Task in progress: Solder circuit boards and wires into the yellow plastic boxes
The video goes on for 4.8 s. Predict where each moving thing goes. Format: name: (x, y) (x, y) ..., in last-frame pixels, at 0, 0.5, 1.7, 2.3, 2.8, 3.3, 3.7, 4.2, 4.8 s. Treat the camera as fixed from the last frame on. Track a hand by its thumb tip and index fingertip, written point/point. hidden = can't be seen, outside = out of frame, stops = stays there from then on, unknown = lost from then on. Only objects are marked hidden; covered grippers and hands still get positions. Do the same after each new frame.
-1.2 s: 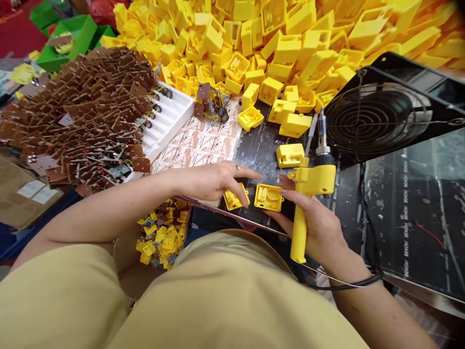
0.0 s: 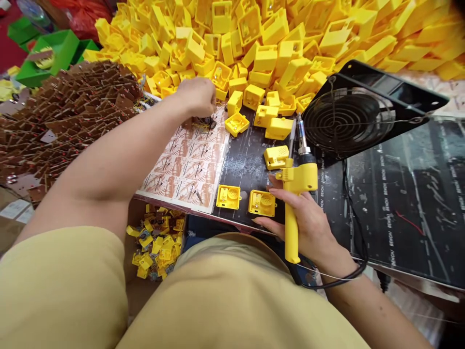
yellow soldering gun: (298, 181) (288, 185) (266, 172) (254, 165) (276, 196) (304, 235) (284, 234) stops
yellow plastic box: (228, 197) (228, 197) (237, 193) (231, 198) (240, 191) stops
left hand: (211, 109)/(211, 112) (221, 123)/(218, 114) (208, 179)/(211, 180) (223, 193)/(228, 194) (223, 190)/(226, 190) (224, 191)/(225, 193) stops
right hand: (258, 219)/(270, 192) (250, 223)/(260, 198) (237, 208)/(239, 190) (230, 189)/(230, 179) unknown

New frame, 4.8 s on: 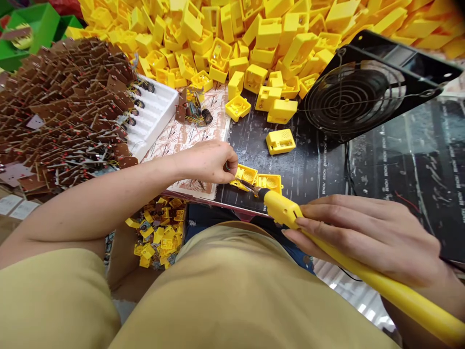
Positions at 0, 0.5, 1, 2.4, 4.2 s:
yellow soldering gun: (291, 213) (326, 192) (320, 193) (317, 197) (297, 201)
left hand: (228, 177)/(229, 179) (227, 177)/(228, 179) (229, 178)/(235, 172) (235, 164)/(239, 167) (232, 159)/(229, 166)
right hand: (289, 225)/(306, 233) (316, 216)/(343, 184) (323, 207)/(334, 184) (317, 215)/(336, 207) (294, 215)/(307, 221)

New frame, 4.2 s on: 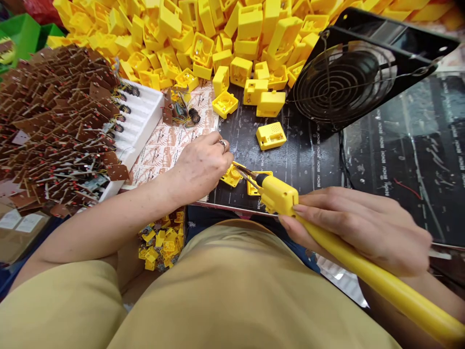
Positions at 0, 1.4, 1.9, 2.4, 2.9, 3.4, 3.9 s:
yellow soldering gun: (285, 200) hidden (302, 167) (234, 164) (207, 156) (207, 156) (217, 151)
yellow plastic box: (232, 174) (231, 171) (192, 179) (197, 182) (195, 186) (196, 186) (203, 184)
left hand: (221, 159)/(220, 166) (226, 171)/(230, 150) (199, 185)/(194, 153) (189, 179)/(188, 178) (191, 178)/(188, 174) (189, 174)/(189, 177) (192, 175)/(194, 175)

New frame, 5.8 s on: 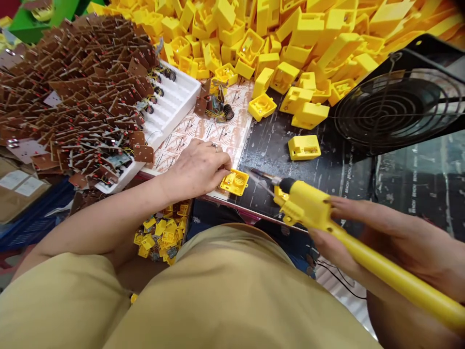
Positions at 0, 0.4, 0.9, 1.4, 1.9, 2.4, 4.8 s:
yellow soldering gun: (311, 208) (285, 207) (310, 206) (379, 186) (321, 177) (370, 157) (359, 247)
yellow plastic box: (281, 196) (281, 196) (281, 196) (281, 196) (300, 188) (306, 188) (278, 189)
brown circuit board with wires: hidden hidden hidden hidden (253, 28) hidden (261, 103)
small component with yellow wire: hidden hidden hidden hidden outside (268, 84) hidden
left hand: (227, 171)/(224, 171) (226, 170)/(223, 171) (226, 169)/(223, 172) (235, 141)/(236, 140) outside/(240, 7) (289, 70)/(277, 87) (253, 181)/(253, 186)
right hand: (313, 230)/(339, 198) (280, 222)/(294, 224) (319, 228)/(323, 223) (333, 215)/(334, 194) (293, 201)/(298, 189) (285, 194)/(322, 170) (357, 262)/(374, 253)

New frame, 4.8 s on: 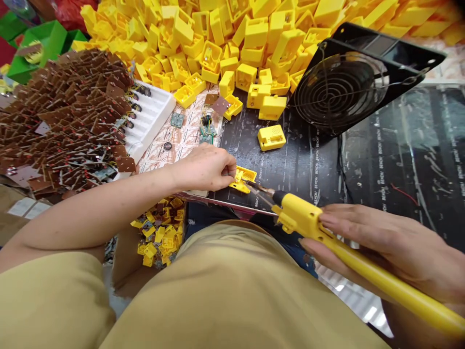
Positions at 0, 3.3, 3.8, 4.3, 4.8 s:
yellow soldering gun: (305, 219) hidden (306, 203) (324, 150) (281, 117)
yellow plastic box: (211, 183) (211, 183) (211, 183) (211, 183) (182, 204)
yellow plastic box: (243, 179) (243, 179) (242, 179) (243, 179) (205, 198)
left hand: (226, 176)/(228, 181) (231, 170)/(232, 171) (229, 170)/(231, 173) (231, 164)/(229, 157) (194, 210)/(202, 199)

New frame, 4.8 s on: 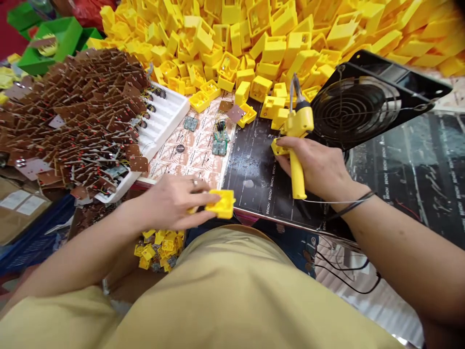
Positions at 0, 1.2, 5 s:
yellow soldering gun: (298, 129) (317, 165) hidden
yellow plastic box: (280, 146) (284, 181) (253, 185)
left hand: (209, 214)/(216, 203) (213, 92)/(217, 88) (239, 182)/(237, 185)
right hand: (277, 159)/(277, 146) (284, 193)/(290, 172) unknown

